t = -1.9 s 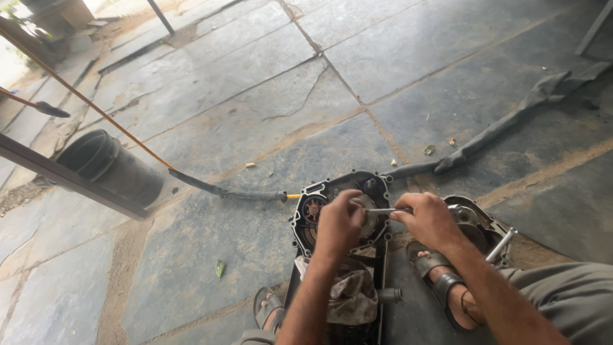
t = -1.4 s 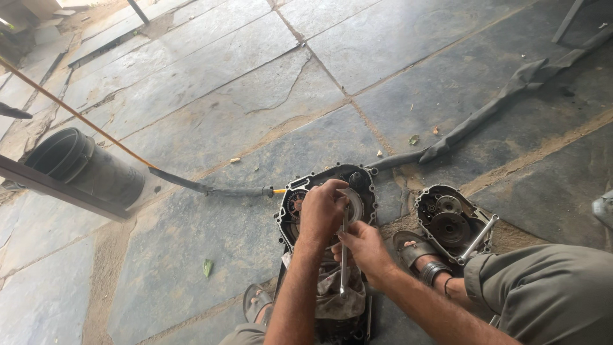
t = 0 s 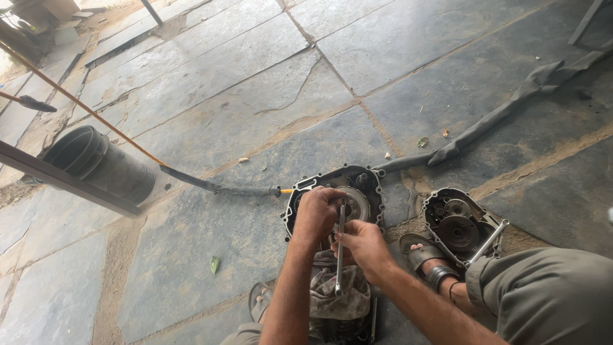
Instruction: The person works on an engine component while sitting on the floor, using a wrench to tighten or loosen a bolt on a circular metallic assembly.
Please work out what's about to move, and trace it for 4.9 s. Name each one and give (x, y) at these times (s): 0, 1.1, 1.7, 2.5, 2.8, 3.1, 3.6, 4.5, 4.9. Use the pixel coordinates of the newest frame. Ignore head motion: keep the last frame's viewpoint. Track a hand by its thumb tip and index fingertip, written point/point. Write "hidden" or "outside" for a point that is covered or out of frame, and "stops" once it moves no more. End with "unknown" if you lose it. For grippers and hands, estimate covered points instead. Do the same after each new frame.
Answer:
long silver ring wrench: (340, 249) (321, 243) (383, 198) (334, 253) (322, 251) (319, 249) (326, 251) (345, 264) (328, 264)
left hand: (339, 199)/(344, 194) (338, 197)/(339, 196) (340, 200)/(341, 197) (329, 203)/(331, 194) (332, 201)/(334, 192) (332, 203)/(331, 196) (333, 203)/(332, 202) (332, 213)/(335, 209) (332, 216)/(333, 212)
right hand: (336, 232)/(335, 235) (317, 235)/(305, 246) (390, 203)/(393, 201) (333, 260)/(331, 265) (318, 253)/(314, 261) (317, 245)/(310, 255) (323, 238)/(319, 249) (337, 255)/(336, 260) (323, 252)/(320, 261)

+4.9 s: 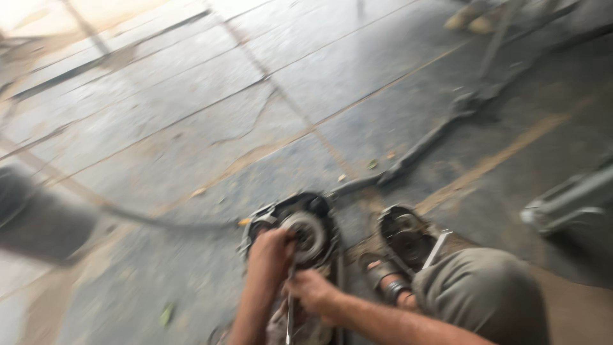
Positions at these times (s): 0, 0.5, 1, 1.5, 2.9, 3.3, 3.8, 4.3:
long silver ring wrench: (290, 292) (326, 230) (312, 296) (297, 294) (326, 278) (302, 280) (349, 221) (324, 263)
left hand: (291, 243)/(293, 239) (290, 246)/(289, 238) (302, 243)/(299, 232) (306, 240)/(302, 239) (306, 230)/(304, 225) (311, 232)/(308, 230) (312, 238)/(309, 234) (305, 224)/(304, 222)
right hand: (285, 280)/(282, 290) (331, 230)/(330, 234) (305, 286)/(303, 289) (300, 277)/(292, 285) (324, 262)/(319, 272) (306, 260)/(297, 273) (348, 221)/(344, 223) (320, 257)/(317, 261)

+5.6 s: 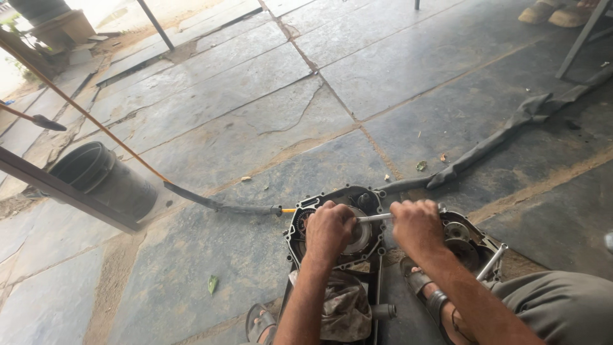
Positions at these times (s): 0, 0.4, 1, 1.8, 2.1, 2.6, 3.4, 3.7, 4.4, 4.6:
long silver ring wrench: (396, 215) (389, 216) (345, 266) (379, 240) (385, 219) (339, 276) (384, 220) (366, 266) (362, 266) (388, 230)
left hand: (355, 221)/(351, 217) (349, 213)/(350, 208) (343, 216)/(346, 211) (339, 221)/(340, 218) (340, 220)/(341, 214) (339, 225)/(341, 221) (339, 226)/(339, 223) (339, 230)/(341, 226) (341, 231)/(344, 230) (343, 232)/(344, 232)
right hand: (394, 221)/(395, 221) (388, 220)/(389, 216) (338, 254)/(337, 258) (368, 244)/(372, 245) (388, 217)/(384, 218) (337, 269)/(332, 276) (382, 221)/(382, 220) (362, 266)/(360, 270) (351, 264)/(354, 270) (377, 237)/(382, 234)

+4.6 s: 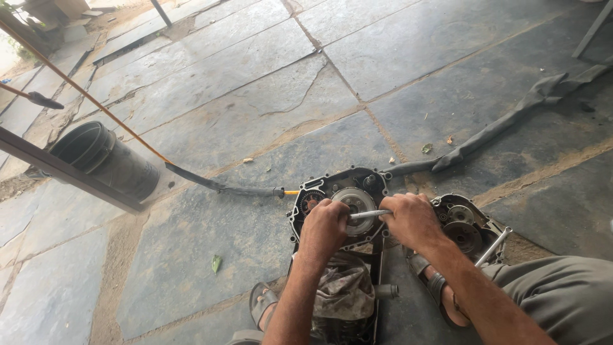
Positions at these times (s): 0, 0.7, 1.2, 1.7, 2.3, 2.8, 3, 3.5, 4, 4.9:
long silver ring wrench: (391, 211) (342, 264) (363, 250) (395, 220) (344, 258) (401, 206) (403, 203) (396, 224) (351, 246) (392, 202)
left hand: (346, 213)/(346, 212) (350, 216)/(355, 214) (351, 215)/(348, 214) (354, 204)/(355, 202) (351, 208)/(356, 206) (356, 213)/(357, 214) (357, 212)/(357, 212) (346, 198)/(344, 193) (355, 197)/(352, 193) (351, 190)/(352, 189)
right hand: (380, 218)/(385, 214) (343, 249)/(336, 257) (355, 244)/(355, 253) (388, 222)/(390, 221) (347, 241)/(341, 246) (391, 214)/(391, 209) (393, 201)/(392, 195) (383, 212)/(378, 217) (350, 228)/(344, 235) (384, 204)/(387, 197)

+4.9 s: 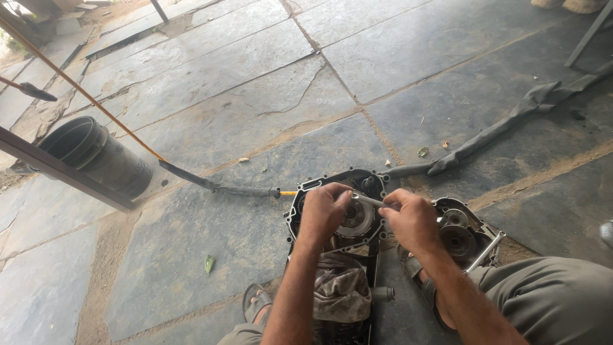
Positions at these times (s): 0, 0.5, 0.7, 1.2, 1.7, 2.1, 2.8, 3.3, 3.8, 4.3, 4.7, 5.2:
long silver ring wrench: (391, 207) (338, 249) (329, 249) (391, 210) (332, 256) (319, 252) (382, 220) (368, 266) (327, 266) (387, 218) (353, 281) (349, 272)
left hand: (351, 194)/(351, 193) (345, 199)/(346, 198) (347, 200)/(346, 198) (346, 200)/(344, 199) (341, 205)/(344, 205) (340, 206)/(342, 206) (339, 210)/(337, 209) (345, 221)/(347, 214) (341, 218)/(344, 216) (344, 220)/(343, 219) (353, 225)/(356, 221) (354, 224)/(356, 218)
right hand: (383, 209)/(386, 202) (338, 236)/(334, 237) (336, 233)/(324, 238) (390, 208)/(391, 206) (331, 251)/(329, 255) (317, 238)/(307, 241) (371, 221)/(376, 219) (364, 259)/(361, 261) (325, 260)/(319, 267) (385, 217)/(384, 222) (352, 265)/(348, 272) (349, 260)/(344, 263)

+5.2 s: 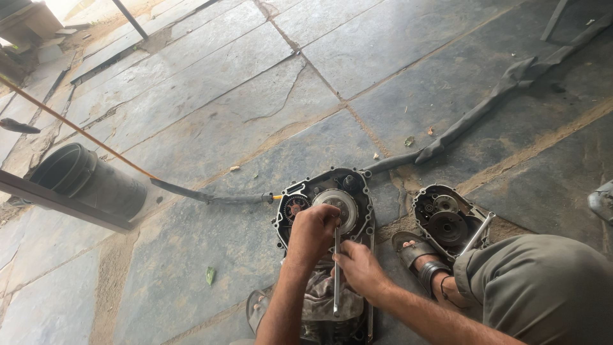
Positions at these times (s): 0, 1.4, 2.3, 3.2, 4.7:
long silver ring wrench: (337, 266) (382, 214) (332, 255) (350, 247) (340, 248)
left hand: (337, 219)/(339, 213) (332, 210)/(332, 206) (342, 210)/(334, 192) (326, 208)/(335, 198) (320, 214)/(328, 193)
right hand: (336, 255)/(332, 259) (371, 217)/(375, 216) (333, 241)/(329, 246) (341, 234)/(341, 239) (339, 241)/(335, 243)

